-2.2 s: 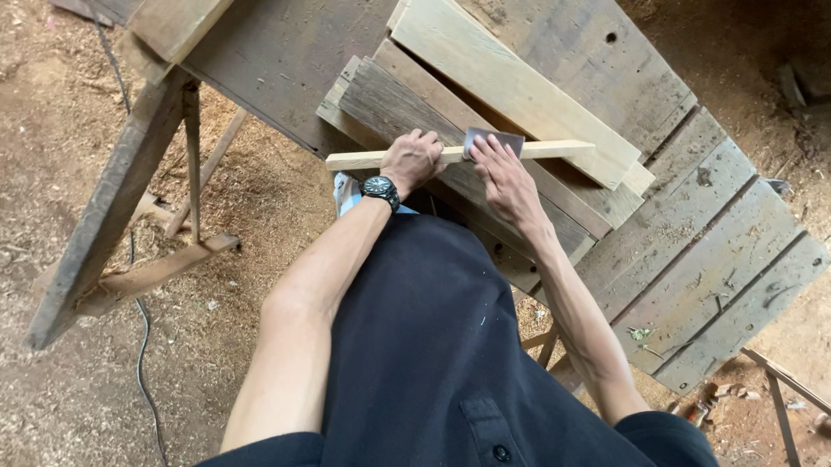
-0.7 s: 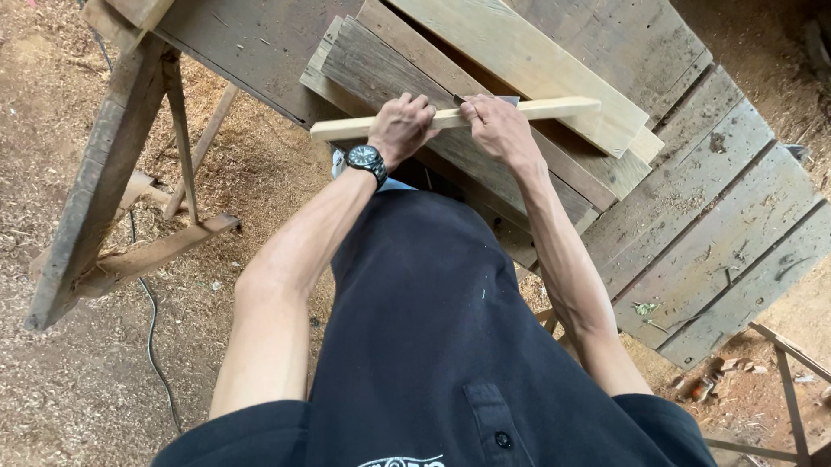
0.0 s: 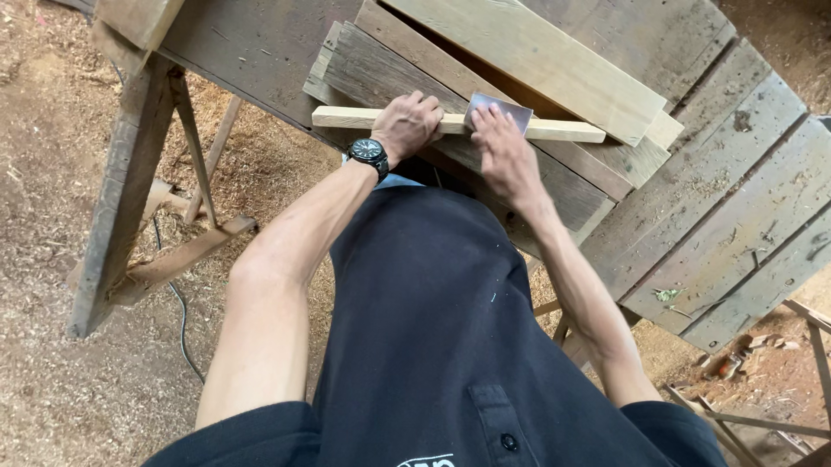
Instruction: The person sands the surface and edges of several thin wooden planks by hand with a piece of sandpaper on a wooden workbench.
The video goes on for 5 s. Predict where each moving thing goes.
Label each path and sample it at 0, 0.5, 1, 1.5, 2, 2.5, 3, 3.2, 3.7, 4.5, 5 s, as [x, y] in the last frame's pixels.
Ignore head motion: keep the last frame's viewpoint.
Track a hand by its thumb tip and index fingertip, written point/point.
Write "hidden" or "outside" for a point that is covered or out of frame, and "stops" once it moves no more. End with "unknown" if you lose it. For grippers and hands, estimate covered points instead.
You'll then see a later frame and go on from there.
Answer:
piece of sandpaper: [499, 118] [503, 126] [497, 122] [494, 116] [496, 112] [498, 113] [498, 111] [492, 123] [487, 122] [483, 128] [514, 109]
right hand: [478, 134]/[472, 109] [486, 152]/[480, 122] [483, 148]/[477, 118] [473, 125]/[472, 107] [473, 120]/[472, 103] [479, 123]/[474, 112] [472, 122]/[472, 105] [472, 144]/[473, 116] [464, 140]/[463, 115] [462, 142]/[465, 118] [529, 95]/[510, 97]

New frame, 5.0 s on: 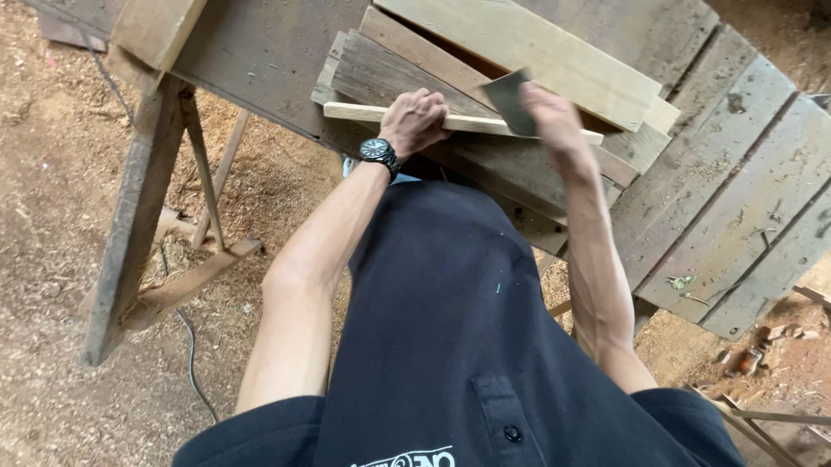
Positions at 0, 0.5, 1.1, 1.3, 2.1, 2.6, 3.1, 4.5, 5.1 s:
piece of sandpaper: [514, 102] [515, 96] [515, 109] [526, 88] [535, 101] [589, 63] [489, 112] [495, 125] [492, 117]
right hand: [528, 88]/[510, 92] [546, 78]/[527, 89] [534, 85]/[531, 101] [543, 81]/[536, 97] [551, 94]/[538, 109] [595, 94]/[584, 71] [498, 140]/[481, 113] [494, 167]/[484, 125] [493, 162]/[484, 120]

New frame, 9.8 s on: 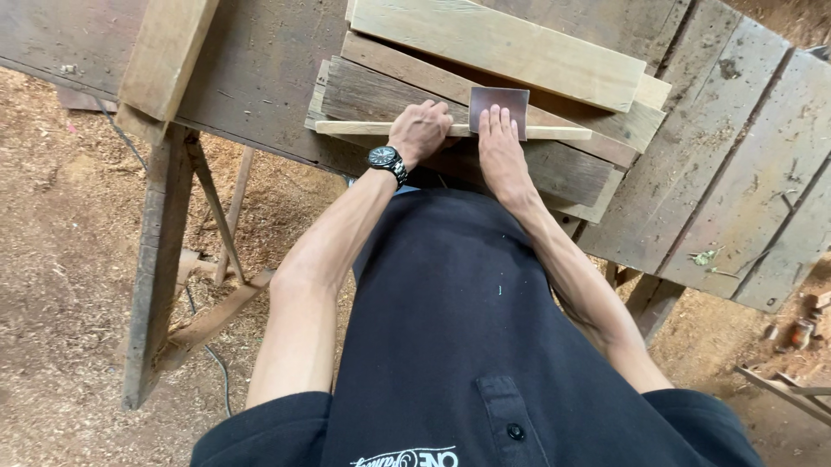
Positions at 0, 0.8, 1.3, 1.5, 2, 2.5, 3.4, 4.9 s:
left hand: [444, 122]/[438, 128] [446, 124]/[439, 130] [445, 120]/[440, 128] [449, 130]/[442, 128] [446, 117]/[441, 125] [454, 133]/[443, 124] [459, 131]/[451, 122] [452, 117]/[447, 124]
right hand: [491, 143]/[487, 110] [496, 138]/[492, 109] [495, 148]/[491, 117] [494, 137]/[492, 110] [496, 141]/[489, 117] [504, 140]/[489, 121] [518, 136]/[483, 117] [503, 146]/[501, 114]

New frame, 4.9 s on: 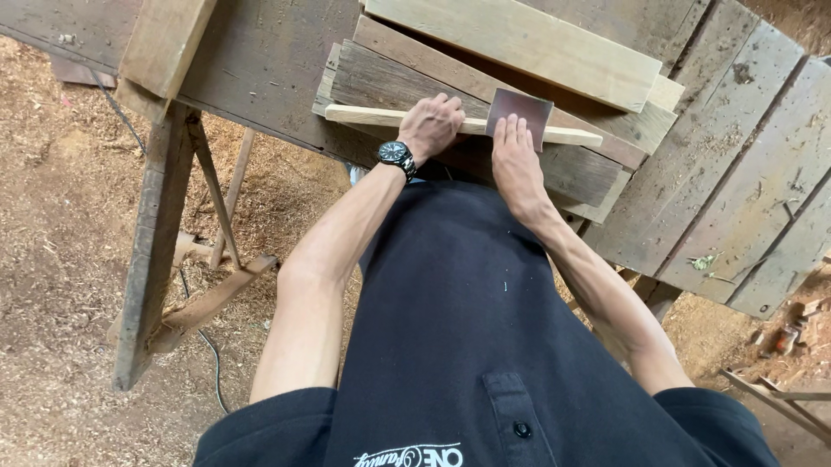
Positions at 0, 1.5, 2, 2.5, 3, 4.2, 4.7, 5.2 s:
thin pale wooden strip: [465, 125] [463, 122] [462, 124] [463, 123] [469, 124] [484, 108] [479, 115] [483, 115]
piece of sandpaper: [518, 118] [517, 118] [518, 113] [548, 120] [532, 98] [469, 94] [467, 96] [469, 101]
left hand: [455, 116]/[450, 123] [452, 114]/[446, 123] [455, 112]/[446, 120] [454, 132]/[454, 121] [460, 138]/[462, 118] [421, 116]/[411, 113] [428, 107]/[420, 107] [436, 118]/[425, 111]
right hand: [506, 148]/[505, 116] [501, 152]/[500, 118] [531, 143]/[509, 117] [571, 122]/[566, 116] [562, 116]/[550, 106] [464, 116]/[462, 93] [465, 123]/[456, 97] [472, 118]/[466, 115]

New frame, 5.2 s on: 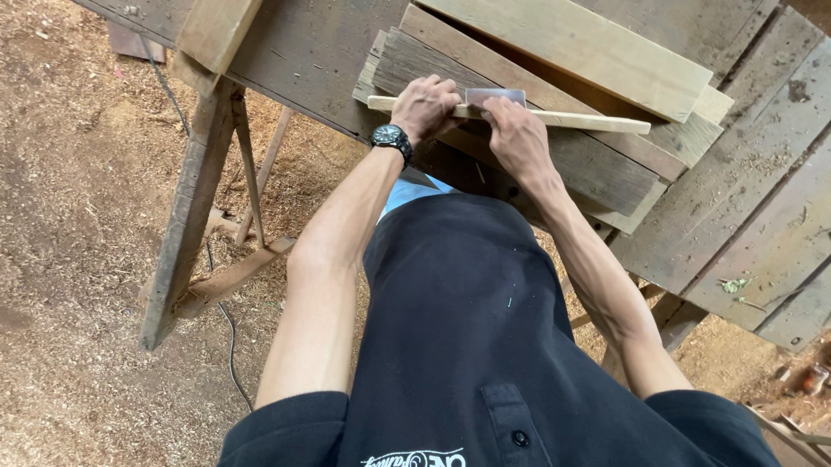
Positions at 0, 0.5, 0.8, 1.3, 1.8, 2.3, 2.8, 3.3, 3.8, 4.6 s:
right hand: [497, 118]/[491, 114] [498, 125]/[489, 107] [491, 127]/[486, 106] [488, 111]/[483, 88] [485, 127]/[482, 110] [487, 118]/[483, 104] [487, 123]/[487, 108] [487, 114]/[485, 101] [487, 133]/[486, 114] [484, 114]/[481, 99]

